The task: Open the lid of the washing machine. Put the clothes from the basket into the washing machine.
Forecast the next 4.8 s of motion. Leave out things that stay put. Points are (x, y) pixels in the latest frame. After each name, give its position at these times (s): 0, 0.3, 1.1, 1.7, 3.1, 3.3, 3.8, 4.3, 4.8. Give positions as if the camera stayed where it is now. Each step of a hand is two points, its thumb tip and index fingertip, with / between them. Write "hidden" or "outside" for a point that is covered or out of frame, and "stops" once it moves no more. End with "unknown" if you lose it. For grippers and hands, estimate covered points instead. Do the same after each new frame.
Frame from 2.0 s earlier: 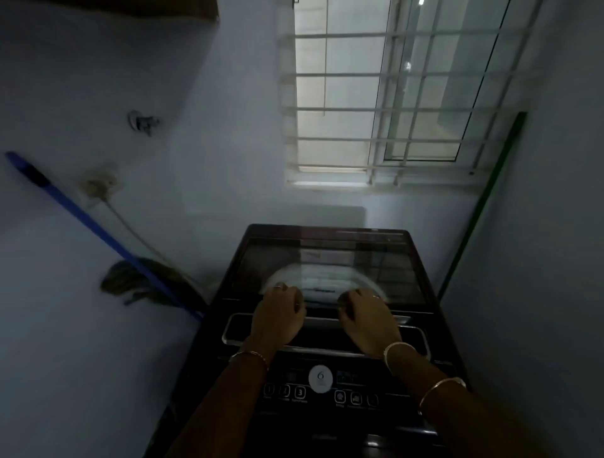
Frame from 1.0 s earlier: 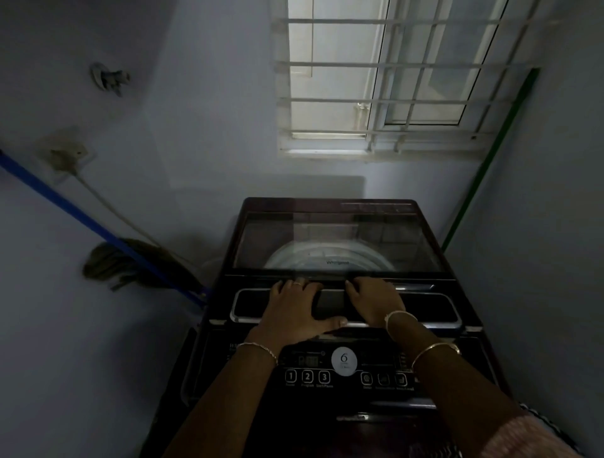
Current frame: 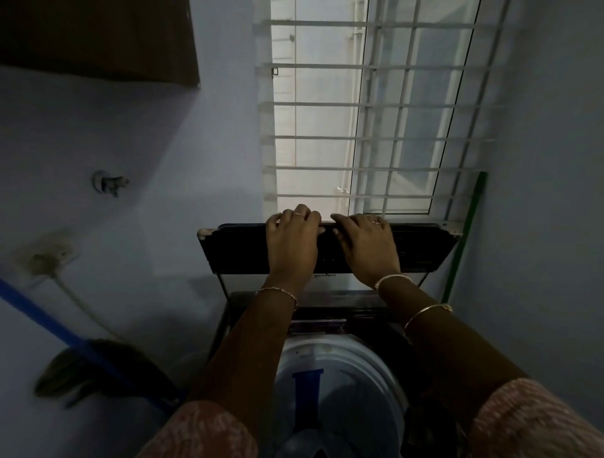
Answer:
glass washing machine lid: (327, 264) (321, 256) (314, 259) (313, 260) (289, 232) stops
left hand: (316, 229)/(311, 227) (316, 203)/(311, 189) (317, 207)/(308, 182) (315, 212)/(306, 184) outside/(475, 426) outside outside outside outside
right hand: (338, 229)/(337, 217) (332, 199)/(335, 193) (321, 206)/(326, 181) (320, 214)/(326, 185) outside/(502, 454) outside outside outside outside

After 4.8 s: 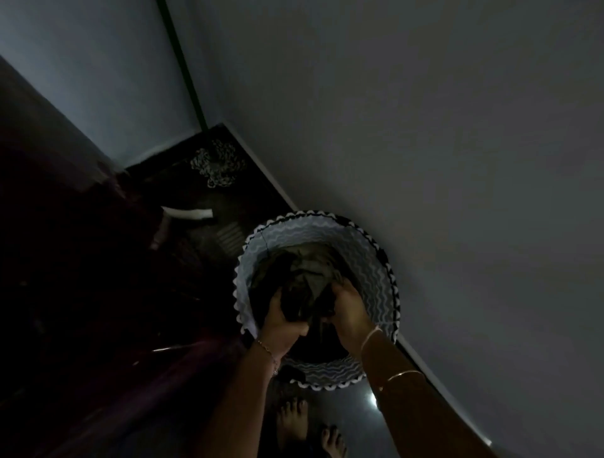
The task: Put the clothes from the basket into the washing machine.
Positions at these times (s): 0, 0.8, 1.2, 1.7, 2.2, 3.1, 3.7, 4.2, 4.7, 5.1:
olive shirt with white print: (310, 288) hidden hidden hidden outside hidden hidden hidden hidden hidden
dark navy garment: hidden (304, 326) (304, 326) (304, 326) (304, 326) (304, 326) (304, 326) (304, 326) (304, 295) (305, 294)

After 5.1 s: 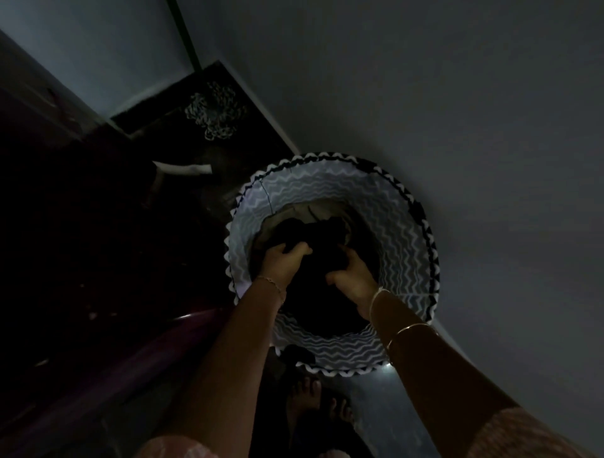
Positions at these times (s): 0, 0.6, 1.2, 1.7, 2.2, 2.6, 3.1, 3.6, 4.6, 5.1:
dark navy garment: (316, 260) (339, 157) hidden hidden hidden hidden hidden hidden hidden hidden
left hand: (311, 249)/(313, 249) (276, 9)/(345, 47) unknown
right hand: (327, 282)/(337, 250) (302, 300)/(338, 221) unknown

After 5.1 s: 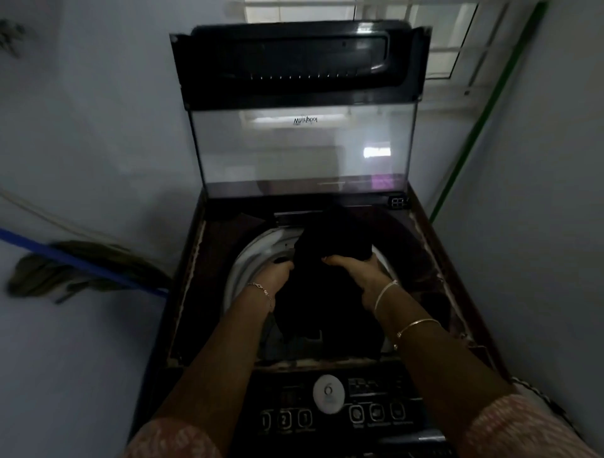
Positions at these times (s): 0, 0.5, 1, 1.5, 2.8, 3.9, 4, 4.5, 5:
dark navy garment: (328, 283) (324, 323) stops
beige garment: (500, 441) (500, 441) (500, 441) (500, 441) (493, 438) outside outside outside outside
left hand: (294, 264)/(304, 267) (314, 253)/(318, 256) (497, 268)/(506, 268) outside (483, 418)/(468, 399) outside outside outside outside
right hand: (323, 257)/(346, 248) (340, 258)/(336, 258) (522, 274)/(509, 267) outside (515, 450)/(508, 440) outside outside outside outside

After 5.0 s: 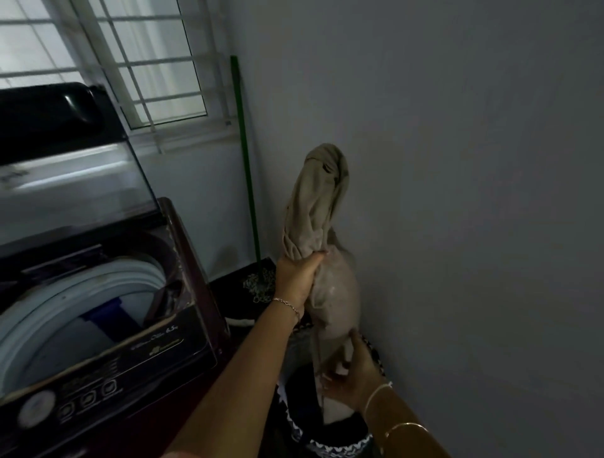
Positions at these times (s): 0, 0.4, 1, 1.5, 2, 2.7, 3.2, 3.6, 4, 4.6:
beige garment: (321, 260) (303, 277) (288, 270) (270, 225) (244, 216) (119, 275) (7, 303) (51, 311) hidden hidden
left hand: (328, 254)/(318, 247) (290, 255)/(302, 263) (301, 277)/(296, 265) (290, 220)/(285, 213) (230, 183)/(257, 184) (108, 234)/(116, 244) (25, 289)/(25, 287) (53, 295)/(78, 310) (87, 287)/(103, 298) (179, 244)/(192, 244)
right hand: (347, 325)/(327, 344) (344, 290)/(320, 290) (312, 261)/(304, 258) (327, 189)/(306, 203) (346, 223)/(312, 230) (184, 202)/(146, 222) (53, 254)/(73, 257) (86, 305)/(91, 304) (96, 296)/(96, 302) (200, 240)/(189, 241)

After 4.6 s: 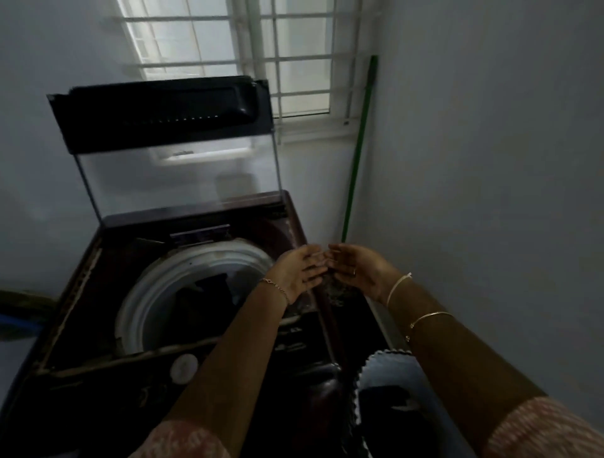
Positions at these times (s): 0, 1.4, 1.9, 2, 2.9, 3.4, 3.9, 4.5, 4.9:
blue striped garment: (392, 420) (392, 420) (423, 416) (424, 415) (489, 395) (529, 356) (541, 387) (599, 372) (603, 385)
left hand: (317, 247)/(327, 250) (399, 429)/(398, 432) unknown
right hand: (338, 248)/(328, 247) (428, 423)/(425, 424) (424, 421)/(420, 421) (424, 420)/(418, 412) (443, 404)/(443, 390) (459, 396)/(459, 392) (519, 311)/(505, 301) (585, 239)/(573, 228) (593, 236)/(578, 234)

